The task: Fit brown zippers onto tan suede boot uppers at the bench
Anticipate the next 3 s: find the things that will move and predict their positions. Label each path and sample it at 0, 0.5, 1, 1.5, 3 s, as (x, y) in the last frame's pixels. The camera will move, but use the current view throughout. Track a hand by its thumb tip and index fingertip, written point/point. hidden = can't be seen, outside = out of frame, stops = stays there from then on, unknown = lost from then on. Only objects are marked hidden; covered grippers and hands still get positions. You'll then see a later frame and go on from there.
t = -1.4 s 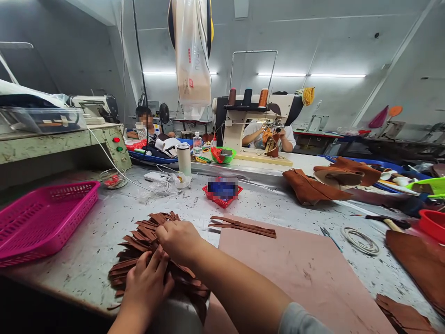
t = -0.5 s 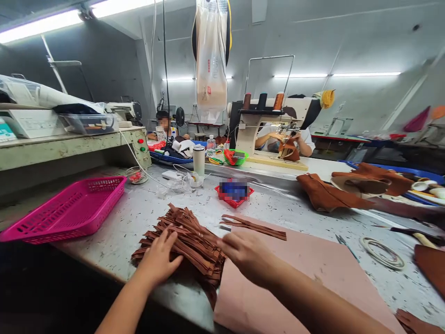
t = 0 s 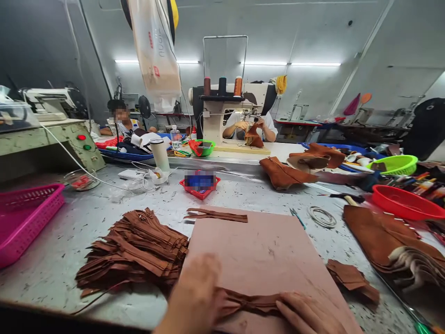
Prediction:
brown zipper: (249, 302) (281, 302) (274, 299) (279, 297) (284, 303)
left hand: (212, 283)/(216, 263) outside/(281, 309) (272, 306)/(266, 295) (253, 294)/(256, 298) (243, 281)/(237, 286)
right hand: (296, 324)/(278, 306) outside/(338, 308) outside/(277, 303) outside/(282, 302) outside/(293, 308)

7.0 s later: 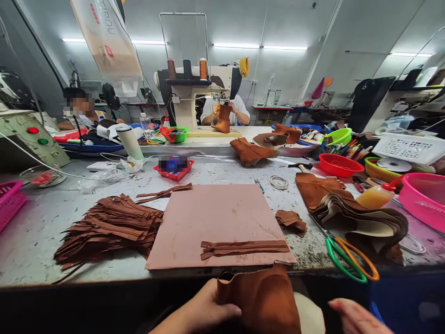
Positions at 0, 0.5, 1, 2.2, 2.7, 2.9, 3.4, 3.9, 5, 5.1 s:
brown zipper: (245, 248) (245, 248) (228, 245) (231, 244) (231, 244) (230, 244) (231, 246) (237, 244) stops
tan suede boot upper: (264, 302) (233, 297) (233, 267) (225, 265) (229, 263) (229, 264) (233, 268) (249, 268) (261, 267) (262, 268)
left hand: (253, 322)/(254, 309) (212, 286)/(220, 275) (208, 261)/(217, 260) (204, 259)/(213, 260) (215, 263)/(221, 250) (218, 262)/(222, 252) (229, 275)/(226, 251) (231, 281)/(235, 249) (249, 277)/(250, 257) (253, 280)/(253, 255)

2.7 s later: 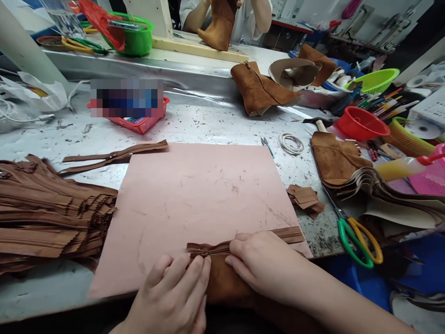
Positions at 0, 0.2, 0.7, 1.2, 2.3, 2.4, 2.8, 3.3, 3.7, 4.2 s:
brown zipper: (229, 248) (227, 247) (228, 246) (236, 241) (236, 238) (236, 237) (233, 237) stops
tan suede boot upper: (228, 286) (229, 284) (233, 286) (258, 286) (272, 279) (274, 280) (279, 285) (279, 278) (279, 277) (287, 281)
left hand: (207, 291)/(215, 263) (212, 290)/(216, 264) (229, 302)/(220, 257) (231, 307)/(234, 254) (256, 294)/(252, 258) (260, 296)/(257, 256) (278, 311)/(269, 253) (272, 307)/(260, 261) (275, 304)/(263, 257) (286, 317)/(275, 252)
right hand: (229, 255)/(236, 263) (228, 252)/(235, 259) (231, 253)/(238, 251) (251, 241)/(259, 251) (270, 235)/(277, 241) (268, 234)/(273, 239) (277, 245)/(278, 244) (284, 233)/(291, 241) (278, 228)/(280, 232) (284, 234)/(287, 233)

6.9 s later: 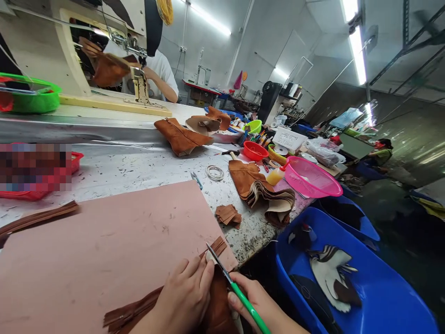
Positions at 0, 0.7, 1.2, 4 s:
brown zipper: (149, 302) (145, 301) (140, 308) hidden
tan suede boot upper: (216, 311) (216, 290) (211, 304) (241, 328)
scissors with green and orange handles: (244, 258) (247, 235) (260, 230) (260, 230)
left hand: (202, 278)/(213, 263) (205, 268)/(212, 250) (210, 257)/(211, 261) outside

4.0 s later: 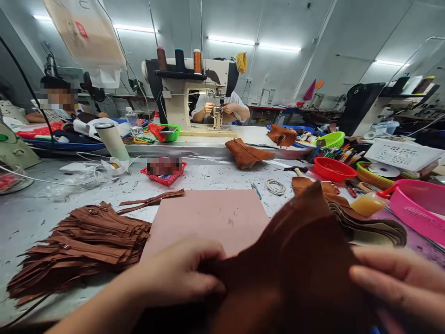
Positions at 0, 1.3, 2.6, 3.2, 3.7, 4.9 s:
brown zipper: hidden (224, 244) (197, 265) (197, 267) (199, 262) (194, 266)
tan suede boot upper: (292, 274) (229, 228) (220, 236) (219, 238) (221, 238) (210, 239)
left hand: (217, 282)/(225, 277) (210, 262)/(202, 267) (196, 302)/(200, 281) (192, 299)/(196, 280) (201, 309)/(198, 285) (215, 284)/(220, 268)

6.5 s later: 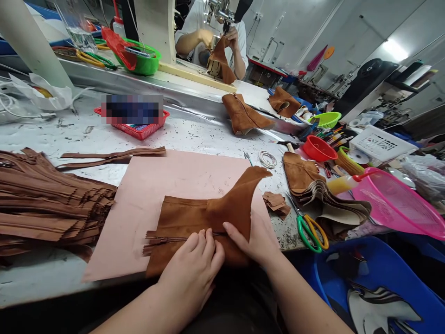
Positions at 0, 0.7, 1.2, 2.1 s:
tan suede boot upper: (209, 221) (207, 218) (205, 218) (205, 212)
left hand: (217, 280)/(218, 242) (225, 279)/(227, 243) (232, 278)/(231, 241) (234, 273)/(232, 238)
right hand: (227, 223)/(225, 210) (232, 222)/(230, 222) (242, 218)/(238, 206) (244, 216)/(241, 204)

